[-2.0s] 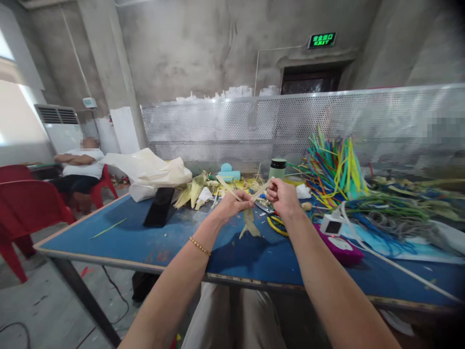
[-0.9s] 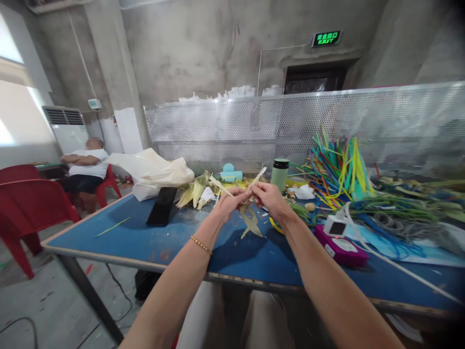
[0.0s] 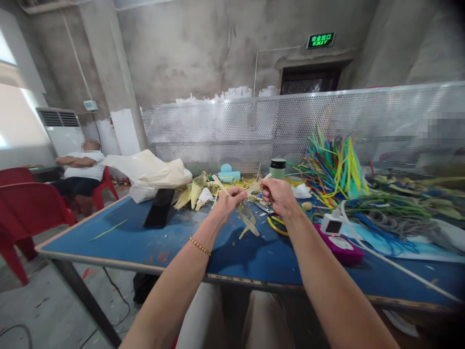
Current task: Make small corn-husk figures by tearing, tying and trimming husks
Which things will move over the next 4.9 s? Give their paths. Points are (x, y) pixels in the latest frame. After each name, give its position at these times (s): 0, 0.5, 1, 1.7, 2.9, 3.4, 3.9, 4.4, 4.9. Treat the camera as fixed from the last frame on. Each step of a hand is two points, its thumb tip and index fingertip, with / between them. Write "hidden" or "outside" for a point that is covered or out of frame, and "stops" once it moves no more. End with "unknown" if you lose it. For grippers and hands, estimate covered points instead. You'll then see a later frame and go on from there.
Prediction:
left hand: (249, 194)/(244, 201) (245, 191)/(243, 196) (251, 194)/(248, 200) (246, 193)/(244, 197) (241, 189)/(240, 194) (247, 193)/(246, 199) (245, 197)/(244, 199) (250, 194)/(246, 199) (251, 196)/(242, 201)
right hand: (261, 183)/(265, 185) (249, 181)/(251, 188) (255, 179)/(258, 185) (272, 170)/(270, 180) (248, 182)/(250, 192) (246, 188)/(244, 192) (250, 180)/(254, 184) (244, 188)/(248, 191) (243, 190)/(245, 191)

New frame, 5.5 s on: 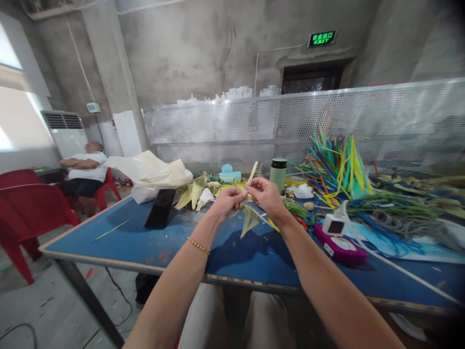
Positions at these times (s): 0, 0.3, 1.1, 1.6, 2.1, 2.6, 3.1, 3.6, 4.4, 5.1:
pale green corn-husk figure: (246, 198) (245, 197) (241, 199) (241, 199) (241, 198) (239, 199) (245, 198) (246, 198) (239, 190) (234, 188)
left hand: (251, 193)/(241, 199) (252, 196)/(244, 195) (245, 198)/(240, 196) (245, 199)/(241, 197) (246, 199)/(242, 197) (247, 196)/(242, 195) (251, 195)/(245, 198) (251, 198)/(245, 201) (239, 186)/(235, 191) (235, 185)/(234, 176)
right hand: (245, 186)/(249, 188) (246, 188)/(249, 188) (253, 179)/(252, 185) (249, 189)/(245, 190) (256, 187)/(252, 187) (271, 177)/(269, 180) (247, 183)/(248, 192) (247, 181)/(254, 195) (243, 192)/(247, 191) (257, 183)/(258, 182)

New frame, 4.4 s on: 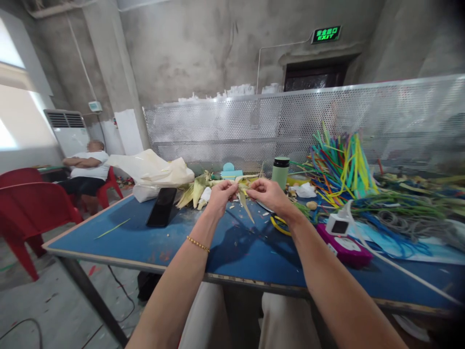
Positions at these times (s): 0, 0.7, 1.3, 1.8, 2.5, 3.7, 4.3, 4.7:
pale green corn-husk figure: (240, 189) (236, 187) (240, 191) (238, 190) (242, 190) (236, 191) (228, 189) (238, 189)
left hand: (241, 185)/(236, 190) (237, 184)/(236, 174) (243, 185)/(244, 193) (238, 181)/(234, 185) (245, 187)/(238, 194) (235, 183)/(233, 185) (224, 181)/(224, 181) (236, 184)/(234, 184)
right hand: (245, 191)/(249, 190) (259, 182)/(260, 181) (268, 184)/(268, 179) (257, 178)/(260, 183) (244, 187)/(248, 192) (256, 183)/(260, 185) (299, 174)/(298, 176) (246, 191)/(245, 199)

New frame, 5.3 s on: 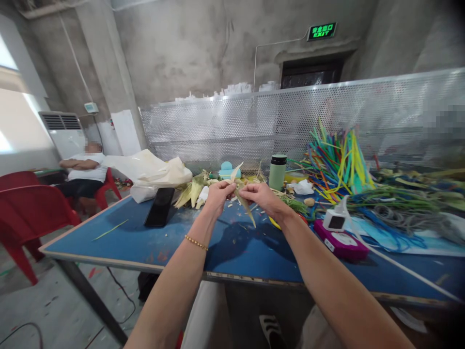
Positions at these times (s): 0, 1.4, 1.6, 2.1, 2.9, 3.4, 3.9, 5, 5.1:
left hand: (239, 185)/(234, 191) (238, 192)/(238, 187) (239, 188)/(236, 188) (237, 183)/(233, 182) (233, 185)/(229, 179) (232, 188)/(230, 179) (239, 186)/(236, 180) (241, 192)/(236, 194) (241, 192)/(237, 194)
right hand: (238, 195)/(241, 198) (244, 188)/(245, 192) (246, 187)/(246, 193) (251, 183)/(248, 187) (237, 189)/(238, 199) (240, 192)/(240, 194) (239, 187)/(240, 192) (240, 191)/(244, 195) (240, 191)/(244, 194)

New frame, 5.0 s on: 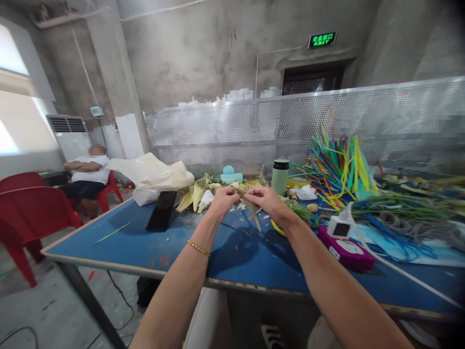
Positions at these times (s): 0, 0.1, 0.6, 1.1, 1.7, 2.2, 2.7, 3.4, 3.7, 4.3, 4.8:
pale green corn-husk figure: (242, 195) (242, 194) (244, 199) (244, 198) (245, 198) (240, 194) (230, 193) (244, 199) stops
left hand: (244, 197)/(239, 198) (243, 197)/(239, 199) (245, 196)/(235, 200) (247, 199)/(242, 200) (248, 197)/(241, 198) (241, 191)/(234, 191) (231, 185)/(225, 186) (251, 201)/(247, 195) (251, 202)/(247, 198) (250, 200)/(241, 200) (246, 201)/(237, 200)
right hand: (243, 196)/(247, 200) (243, 196)/(246, 198) (244, 198)/(245, 202) (248, 200)/(246, 203) (245, 196)/(247, 199) (254, 185)/(258, 186) (296, 183)/(292, 184) (245, 198)/(244, 200) (247, 198)/(245, 199) (244, 197)/(249, 203) (247, 202)/(247, 202)

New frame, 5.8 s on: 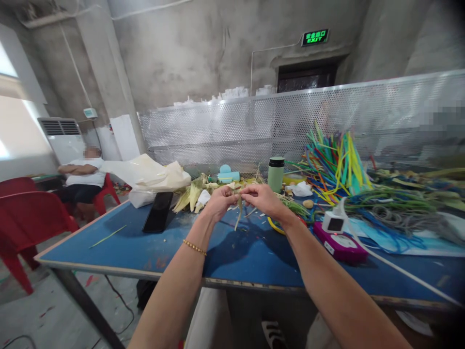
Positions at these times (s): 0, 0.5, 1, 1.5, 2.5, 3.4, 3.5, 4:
pale green corn-husk figure: (239, 198) (240, 199) (239, 198) (237, 194) (242, 190) (248, 194) (245, 191) (244, 197)
left hand: (244, 197)/(234, 196) (245, 200)/(232, 199) (241, 195)/(237, 193) (236, 188)/(236, 190) (237, 194)/(237, 192) (248, 200)/(246, 197) (248, 199)/(245, 185) (244, 192)/(240, 199)
right hand: (242, 196)/(238, 196) (243, 199)/(241, 202) (264, 187)/(265, 192) (240, 196)/(241, 199) (251, 182)/(249, 188) (245, 185)/(247, 189) (246, 185)/(249, 190) (245, 188)/(246, 191)

